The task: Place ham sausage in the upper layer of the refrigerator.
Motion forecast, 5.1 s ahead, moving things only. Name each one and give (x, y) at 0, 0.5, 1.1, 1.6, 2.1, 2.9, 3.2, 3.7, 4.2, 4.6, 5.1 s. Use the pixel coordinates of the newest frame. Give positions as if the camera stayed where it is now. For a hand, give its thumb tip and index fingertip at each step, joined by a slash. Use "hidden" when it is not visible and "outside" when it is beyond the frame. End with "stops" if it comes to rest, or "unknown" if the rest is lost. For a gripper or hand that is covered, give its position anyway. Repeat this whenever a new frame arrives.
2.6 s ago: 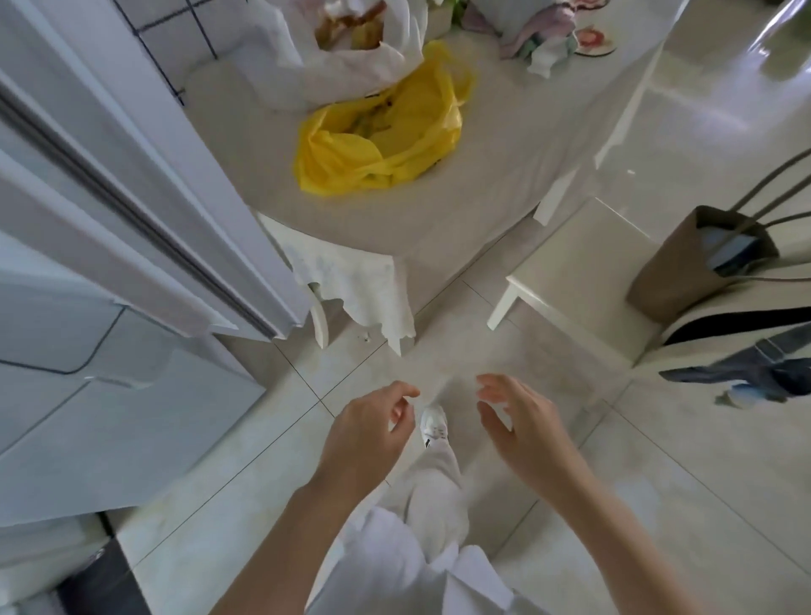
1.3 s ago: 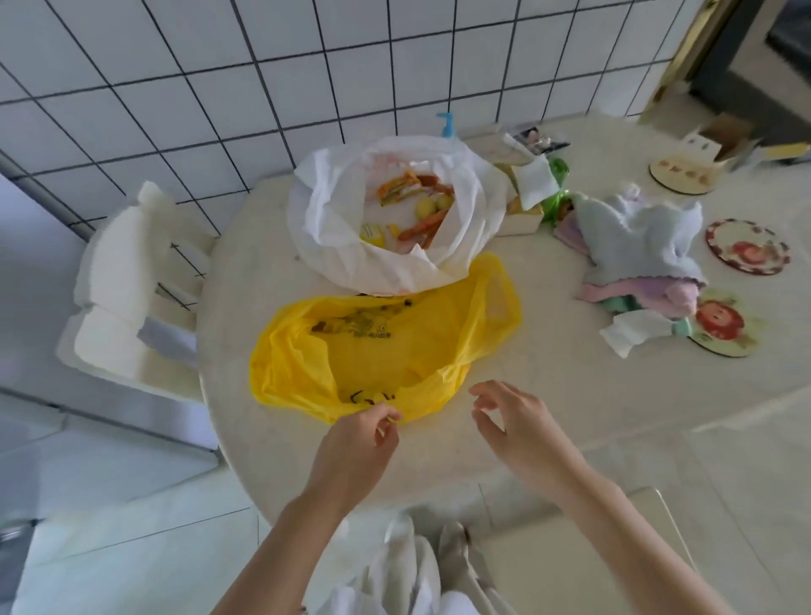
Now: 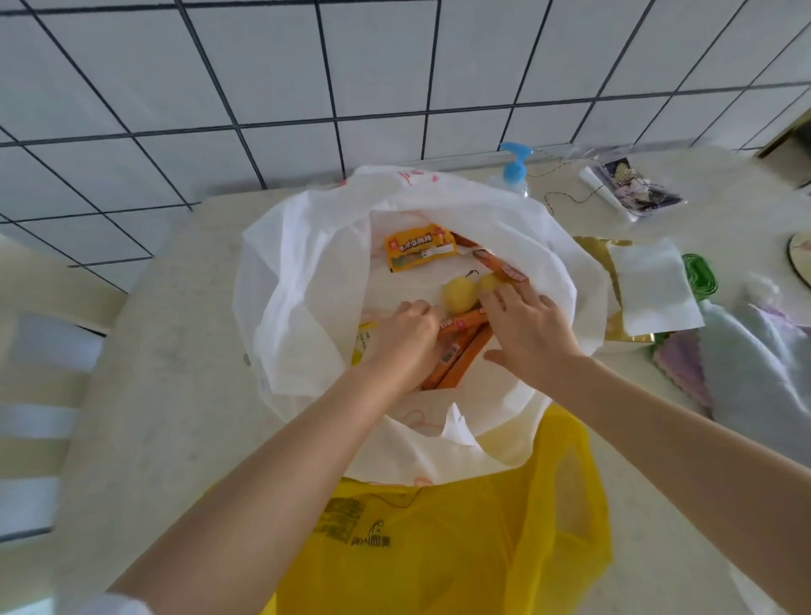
bunch of ham sausages with a pale packet: (454, 336) (462, 328) (456, 346) (462, 343) (461, 338) (401, 247) (409, 268) (416, 289) (417, 293) (407, 295) (404, 300)
bunch of ham sausages with a yellow packet: (494, 262) (511, 275) (512, 276) (507, 276) (498, 273) (482, 250) (478, 252) (473, 243) (467, 253) (463, 259) (498, 305)
left hand: (451, 336)/(441, 318) (469, 364)/(454, 326) (470, 363)/(454, 328) (477, 343)/(459, 332) (473, 351)/(459, 343) (399, 257)/(405, 248) (418, 264)/(417, 250) (409, 314)/(420, 276) (414, 315)/(424, 281) (414, 299)/(421, 275) (403, 311)/(410, 280)
right hand: (486, 364)/(488, 303) (534, 332)/(525, 307) (527, 300)/(531, 284) (517, 281)/(526, 277) (494, 269)/(490, 267) (488, 260)/(480, 253) (490, 256)/(478, 251) (480, 268)/(464, 269) (475, 270)/(447, 270) (465, 270)/(436, 262) (489, 326)/(469, 311)

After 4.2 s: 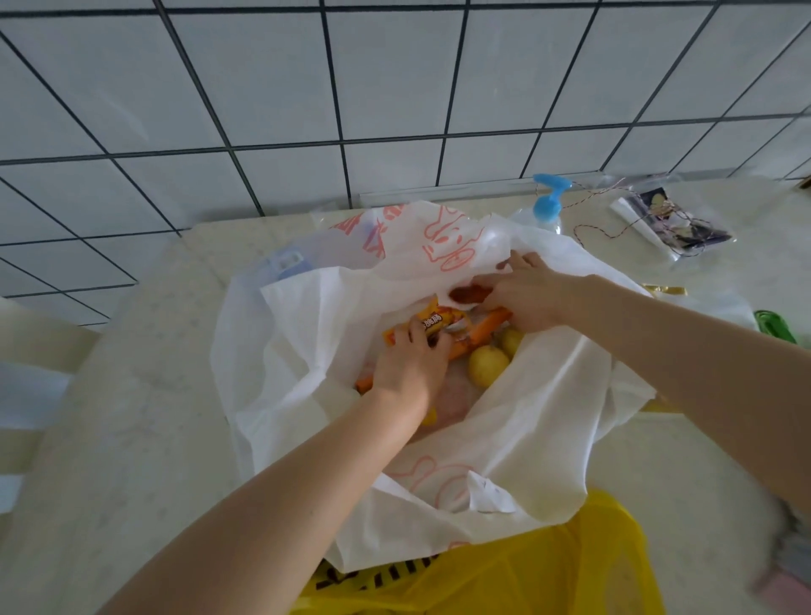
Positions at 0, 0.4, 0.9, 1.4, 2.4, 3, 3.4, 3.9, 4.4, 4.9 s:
white plastic bag: (424, 380) (424, 380) (424, 380) (424, 380) (424, 380) (439, 349) (447, 339) (442, 350) (413, 345) (413, 345)
bunch of ham sausages with a pale packet: (433, 351) (422, 353) (416, 360) (423, 361) (417, 378) (363, 614) outside outside hidden hidden
bunch of ham sausages with a yellow packet: (488, 295) (484, 302) (528, 364) (531, 378) (531, 442) (509, 507) (504, 505) outside hidden hidden
left hand: (427, 367)/(439, 326) (428, 350)/(435, 321) (414, 364)/(423, 327) (418, 349)/(423, 324) (441, 399)/(436, 384) (403, 609)/(374, 585) outside outside unknown
right hand: (499, 317)/(465, 314) (487, 317)/(453, 305) (517, 388)/(493, 371) (495, 395)/(458, 383) (540, 446)/(534, 413) (543, 504)/(523, 491) (509, 497)/(495, 483) outside unknown

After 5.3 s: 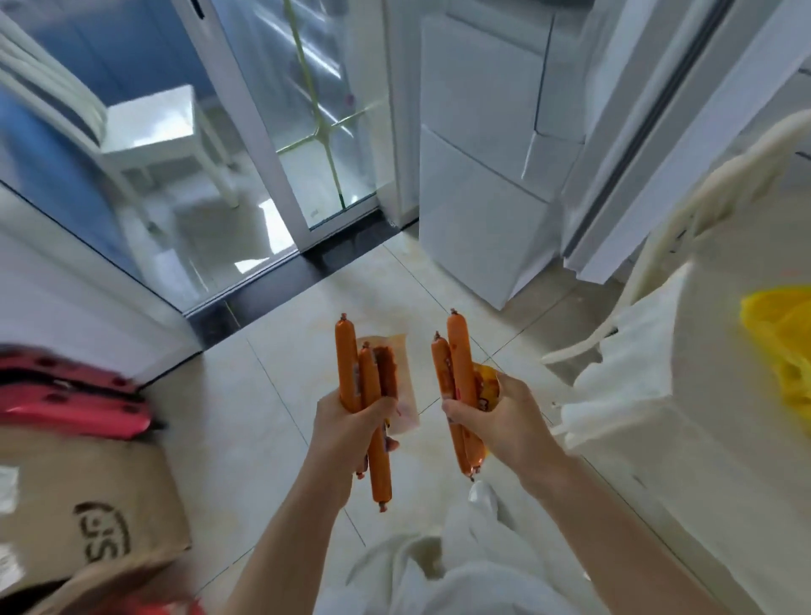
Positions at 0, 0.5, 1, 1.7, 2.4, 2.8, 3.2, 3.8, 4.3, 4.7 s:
bunch of ham sausages with a pale packet: (369, 399) (302, 284) (320, 168) outside outside outside outside outside outside outside
bunch of ham sausages with a yellow packet: (463, 393) (372, 259) (379, 167) outside outside outside outside outside outside outside
left hand: (389, 389)/(384, 389) (312, 259)/(306, 258) (332, 149)/(327, 146) outside outside outside outside outside outside outside
right hand: (438, 396)/(452, 381) (341, 248)/(357, 245) (353, 141)/(372, 148) outside outside outside outside outside outside outside

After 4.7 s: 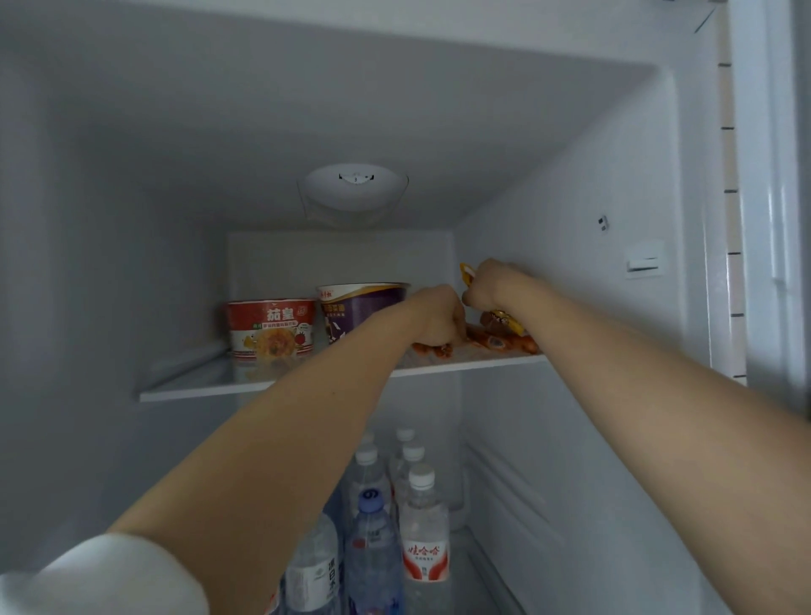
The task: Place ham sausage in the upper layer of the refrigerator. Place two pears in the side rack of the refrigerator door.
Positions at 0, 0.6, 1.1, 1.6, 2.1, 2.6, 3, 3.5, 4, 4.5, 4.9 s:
bunch of ham sausages with a pale packet: (435, 344) (417, 344) (417, 344) (417, 344) (417, 344) (417, 344) (417, 344) hidden hidden hidden hidden
bunch of ham sausages with a yellow packet: (503, 337) (489, 340) (489, 340) (445, 340) (499, 344) (499, 344) (499, 344) hidden hidden hidden hidden
left hand: (460, 340)/(456, 345) (352, 268)/(358, 268) (362, 319)/(344, 309) (414, 347)/(399, 342) (359, 370)/(347, 317) outside unknown
right hand: (476, 297)/(485, 300) (410, 251)/(414, 270) (366, 304)/(385, 316) (433, 340)/(458, 343) (447, 326)/(458, 313) outside unknown

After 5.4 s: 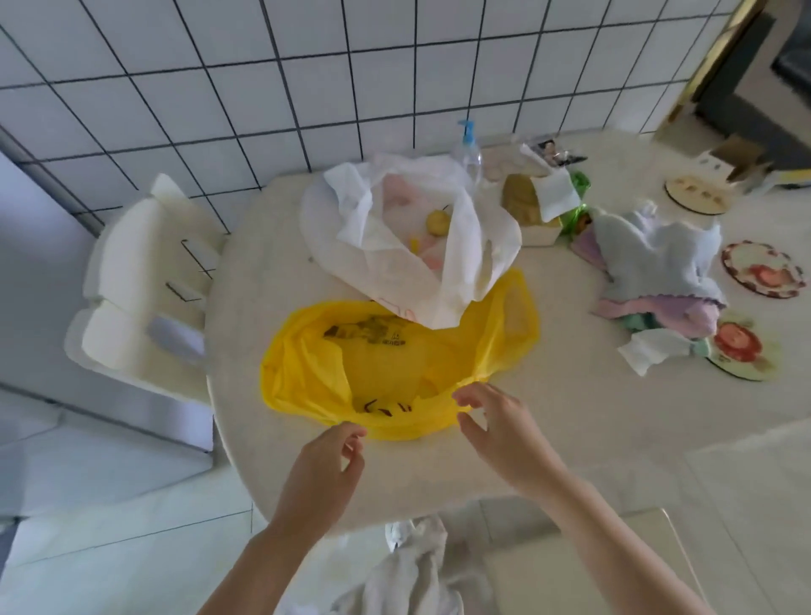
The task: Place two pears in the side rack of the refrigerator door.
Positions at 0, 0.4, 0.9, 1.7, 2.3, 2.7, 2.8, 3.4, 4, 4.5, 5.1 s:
white plastic bag: (408, 235) (408, 235) (414, 239) (401, 223) (403, 218) (407, 214) (406, 211) (396, 217) stops
small yellow pear: (438, 223) (438, 223) (438, 223) (438, 223) (438, 223) (438, 223) (438, 223) (439, 225) (433, 228) (367, 263) outside
small yellow pear: hidden (461, 212) (461, 212) (461, 212) (461, 212) (461, 212) (461, 212) (462, 212) (461, 202) (419, 233) (274, 560)
left hand: (358, 446)/(368, 434) (375, 290)/(386, 270) (383, 258)/(412, 241) (346, 244)/(351, 231) (319, 234)/(319, 213) (321, 213)/(321, 215) (327, 199)/(329, 206) (435, 222)/(447, 205) (432, 240)/(447, 212) (383, 260)/(366, 233) outside
right hand: (461, 415)/(451, 400) (451, 281)/(438, 261) (458, 246)/(450, 247) (475, 218)/(463, 210) (480, 197)/(447, 176) (480, 203)/(458, 180) (483, 203)/(461, 183) (469, 226)/(464, 202) (461, 221)/(461, 193) (415, 256)/(410, 220) (273, 603)/(248, 537)

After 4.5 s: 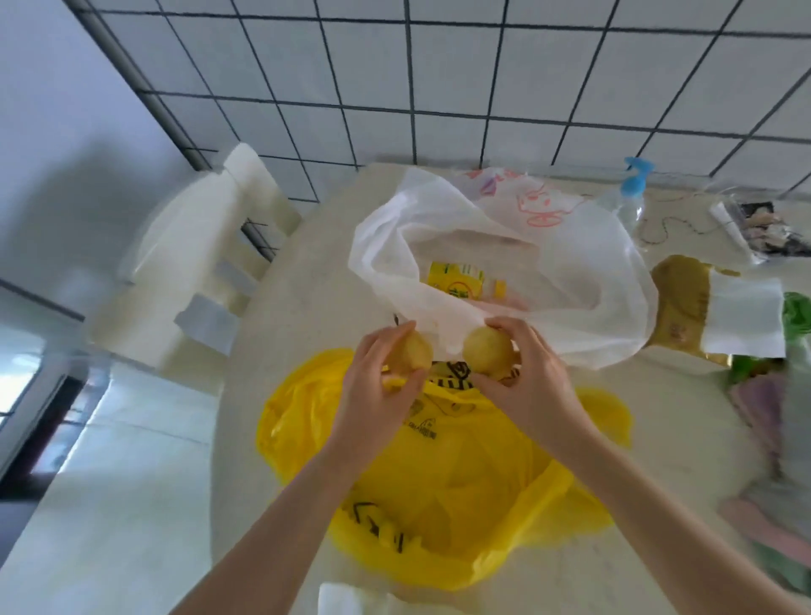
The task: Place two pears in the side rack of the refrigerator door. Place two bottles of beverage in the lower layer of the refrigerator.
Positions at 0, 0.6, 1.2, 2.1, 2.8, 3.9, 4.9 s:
small yellow pear: (408, 354) outside outside outside outside outside outside
small yellow pear: (488, 351) outside outside outside outside outside outside
left hand: (424, 370)/(415, 324) outside outside outside outside outside outside
right hand: (471, 376)/(484, 323) outside outside outside outside outside outside

